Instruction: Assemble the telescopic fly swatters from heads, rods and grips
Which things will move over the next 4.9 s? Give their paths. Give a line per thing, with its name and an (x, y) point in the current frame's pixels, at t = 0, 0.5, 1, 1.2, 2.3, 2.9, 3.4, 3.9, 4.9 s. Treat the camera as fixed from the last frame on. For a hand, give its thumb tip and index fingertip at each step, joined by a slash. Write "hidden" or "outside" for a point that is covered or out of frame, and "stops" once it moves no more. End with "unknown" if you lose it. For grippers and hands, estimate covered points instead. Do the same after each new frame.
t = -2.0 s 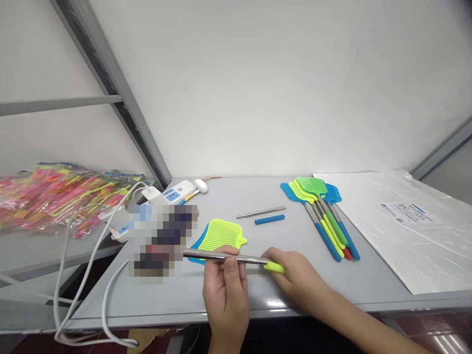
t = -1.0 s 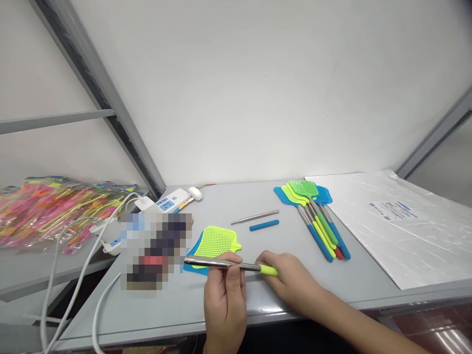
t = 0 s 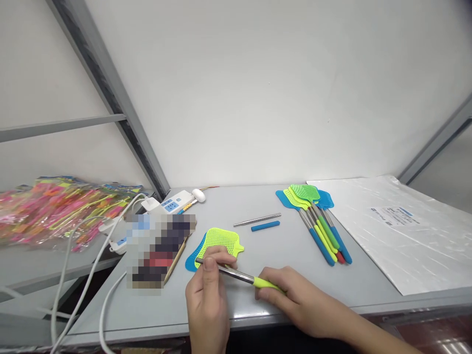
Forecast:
neon yellow swatter head: (220, 242) (220, 242) (223, 248) (223, 249) (223, 248) (230, 235) (269, 251) (288, 247) (194, 253)
telescopic rod with neon yellow grip: (243, 277) (242, 280) (270, 253) (274, 261) (272, 260) (288, 243) (303, 224) (331, 229) (270, 285)
blue swatter head: (192, 259) (192, 259) (192, 259) (192, 259) (192, 259) (192, 259) (192, 259) (227, 245) (234, 237)
left hand: (211, 261)/(231, 266) (220, 260)/(243, 280) (222, 253)/(220, 234) (233, 257)/(224, 235) (230, 259)/(226, 239) (227, 252)/(233, 238) (264, 277)/(270, 255) (241, 267)/(241, 257) (216, 252)/(222, 266)
right hand: (260, 290)/(265, 302) (252, 291)/(233, 283) (277, 263)/(272, 259) (283, 271)/(275, 261) (290, 271)/(274, 257) (290, 256)/(290, 259) (286, 242)/(300, 248) (310, 243)/(321, 252) (274, 292)/(285, 308)

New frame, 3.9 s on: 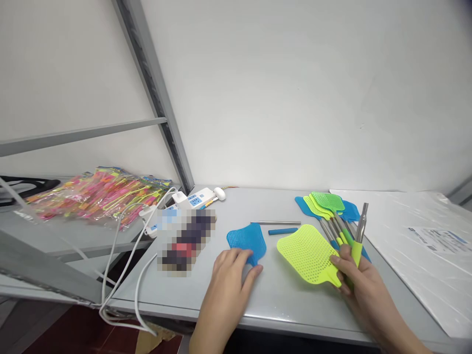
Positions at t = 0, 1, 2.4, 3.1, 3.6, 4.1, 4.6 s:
neon yellow swatter head: (308, 254) (219, 244) (220, 244) (221, 248) (238, 243) (223, 206) (282, 185)
telescopic rod with neon yellow grip: (358, 242) (286, 289) (289, 274) (293, 280) (302, 285) (313, 269) (346, 256)
blue swatter head: (246, 242) (279, 235) stops
left hand: (258, 265)/(258, 256) (238, 247)/(242, 261) (243, 247)/(250, 267) (247, 251)/(259, 277) (271, 257)/(289, 266) (253, 219)/(271, 237) (333, 227)/(350, 250)
right hand: (332, 253)/(344, 265) (290, 296)/(301, 315) (301, 284)/(294, 275) (297, 288)/(316, 310) (304, 293)/(310, 309) (328, 285)/(342, 305) (348, 269)/(343, 283)

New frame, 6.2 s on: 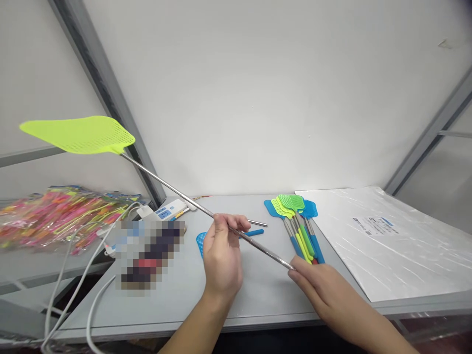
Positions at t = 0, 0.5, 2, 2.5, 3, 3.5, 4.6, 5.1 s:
neon yellow swatter head: (81, 135) outside (61, 134) (56, 137) (50, 140) (92, 153) (209, 194) (205, 200)
telescopic rod with neon yellow grip: (230, 228) (214, 236) (195, 213) (195, 213) (196, 216) (219, 227) (268, 254) (270, 257)
left hand: (216, 214)/(234, 229) (148, 200)/(167, 213) (162, 195)/(181, 195) (173, 198)/(194, 206) (191, 205)/(210, 217) (171, 194)/(191, 194) (222, 203)/(236, 210) (199, 199)/(204, 194)
right hand: (290, 272)/(304, 289) (313, 291)/(317, 300) (307, 264)/(311, 272) (309, 263)/(312, 271) (305, 267)/(310, 275) (293, 271)/(303, 285) (286, 275)/(296, 293) (286, 277)/(294, 294)

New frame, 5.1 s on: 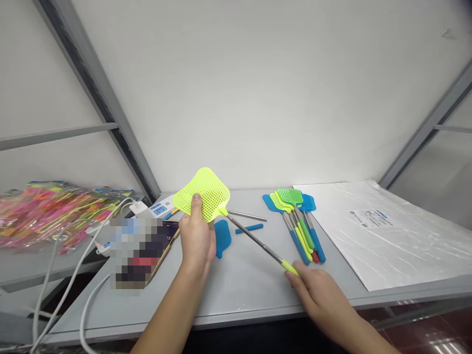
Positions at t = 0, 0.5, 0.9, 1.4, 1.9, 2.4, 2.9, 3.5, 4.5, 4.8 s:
neon yellow swatter head: (203, 195) (236, 204) (281, 190) (283, 196) (284, 196) (279, 196) (291, 194) (289, 198) stops
telescopic rod with neon yellow grip: (270, 252) (281, 256) (304, 220) (296, 216) (298, 219) (300, 225) (303, 222) (303, 222) (287, 231) (287, 231)
blue handle grip: (249, 228) (249, 228) (249, 228) (249, 228) (249, 228) (249, 228) (249, 228) (249, 228) (259, 235) (250, 247)
left hand: (196, 194)/(202, 188) (235, 204)/(240, 198) (279, 230)/(281, 227) (288, 251)/(288, 254) (291, 254)/(292, 256) (310, 248)/(301, 227) (315, 249)/(307, 228) (311, 250)/(303, 227) (254, 239)/(255, 242) (257, 241)/(250, 248)
right hand: (287, 272)/(295, 287) (285, 267)/(286, 281) (308, 227)/(308, 224) (306, 221)/(301, 219) (300, 225)/(306, 225) (310, 231)/(314, 233) (309, 228)/(312, 234) (310, 228)/(316, 233) (238, 218)/(242, 214) (243, 205)/(243, 207)

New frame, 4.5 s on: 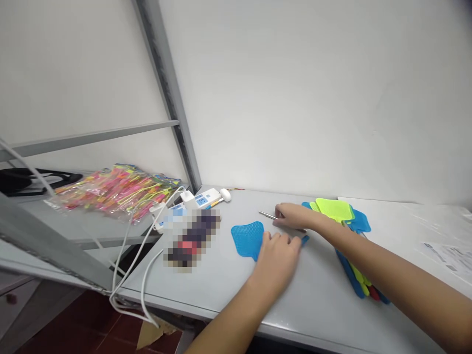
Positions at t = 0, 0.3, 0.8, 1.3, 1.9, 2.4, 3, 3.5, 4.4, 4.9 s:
steel telescopic rod: (280, 220) (287, 211) (324, 213) (336, 215) (308, 230) (266, 254) (256, 269) (255, 263) (237, 273) (218, 250)
blue handle grip: (299, 243) (291, 254) (291, 258) (289, 257) (271, 276) (246, 285) (243, 296) (228, 282) (229, 295) (215, 296)
left hand: (295, 246)/(295, 249) (303, 251)/(294, 256) (302, 250)/(296, 259) (309, 256)/(295, 265) (289, 273)/(272, 287) (258, 282)/(243, 302) (252, 293)/(254, 311) (182, 235)/(216, 239) (214, 256)/(229, 275) (217, 247)/(223, 258)
right hand: (275, 220)/(278, 216) (284, 207)/(284, 209) (320, 218)/(330, 213) (328, 221)/(340, 219) (303, 232)/(314, 233) (279, 207)/(277, 248) (264, 226)/(259, 276) (290, 216)/(278, 253) (248, 222)/(242, 258) (243, 241)/(249, 216)

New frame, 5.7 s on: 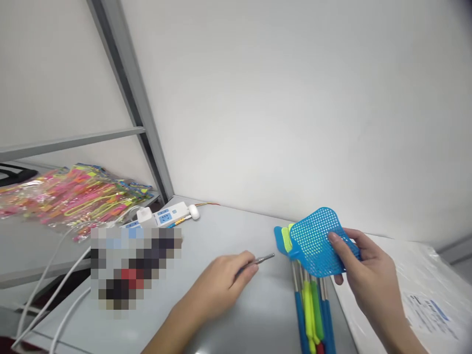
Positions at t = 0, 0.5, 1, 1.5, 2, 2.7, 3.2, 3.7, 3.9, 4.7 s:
blue swatter head: (322, 243) (338, 234) (308, 252) (301, 258) (299, 263) (299, 266) (300, 262) (301, 258) (302, 258) outside
steel telescopic rod: (251, 264) (268, 240) (250, 275) (252, 279) (252, 279) (255, 276) (254, 268) (254, 259) (254, 257) (238, 324)
blue handle grip: (236, 276) (231, 282) (226, 287) (223, 291) (213, 297) hidden hidden hidden (216, 256) (177, 311)
left hand: (258, 266)/(256, 279) (279, 238)/(264, 253) (264, 269)/(270, 280) (267, 273)/(274, 286) (267, 278)/(269, 292) (267, 275)/(268, 292) (266, 272)/(265, 274) (259, 262)/(257, 264) (259, 261)/(256, 262) (250, 334)/(244, 324)
right hand: (328, 235)/(329, 234) (343, 233)/(351, 245) (314, 246)/(312, 244) (304, 251)/(304, 247) (302, 254)/(300, 252) (299, 258)/(303, 269) (305, 255)/(304, 268) (306, 253)/(306, 264) (305, 258)/(304, 265) outside/(319, 332)

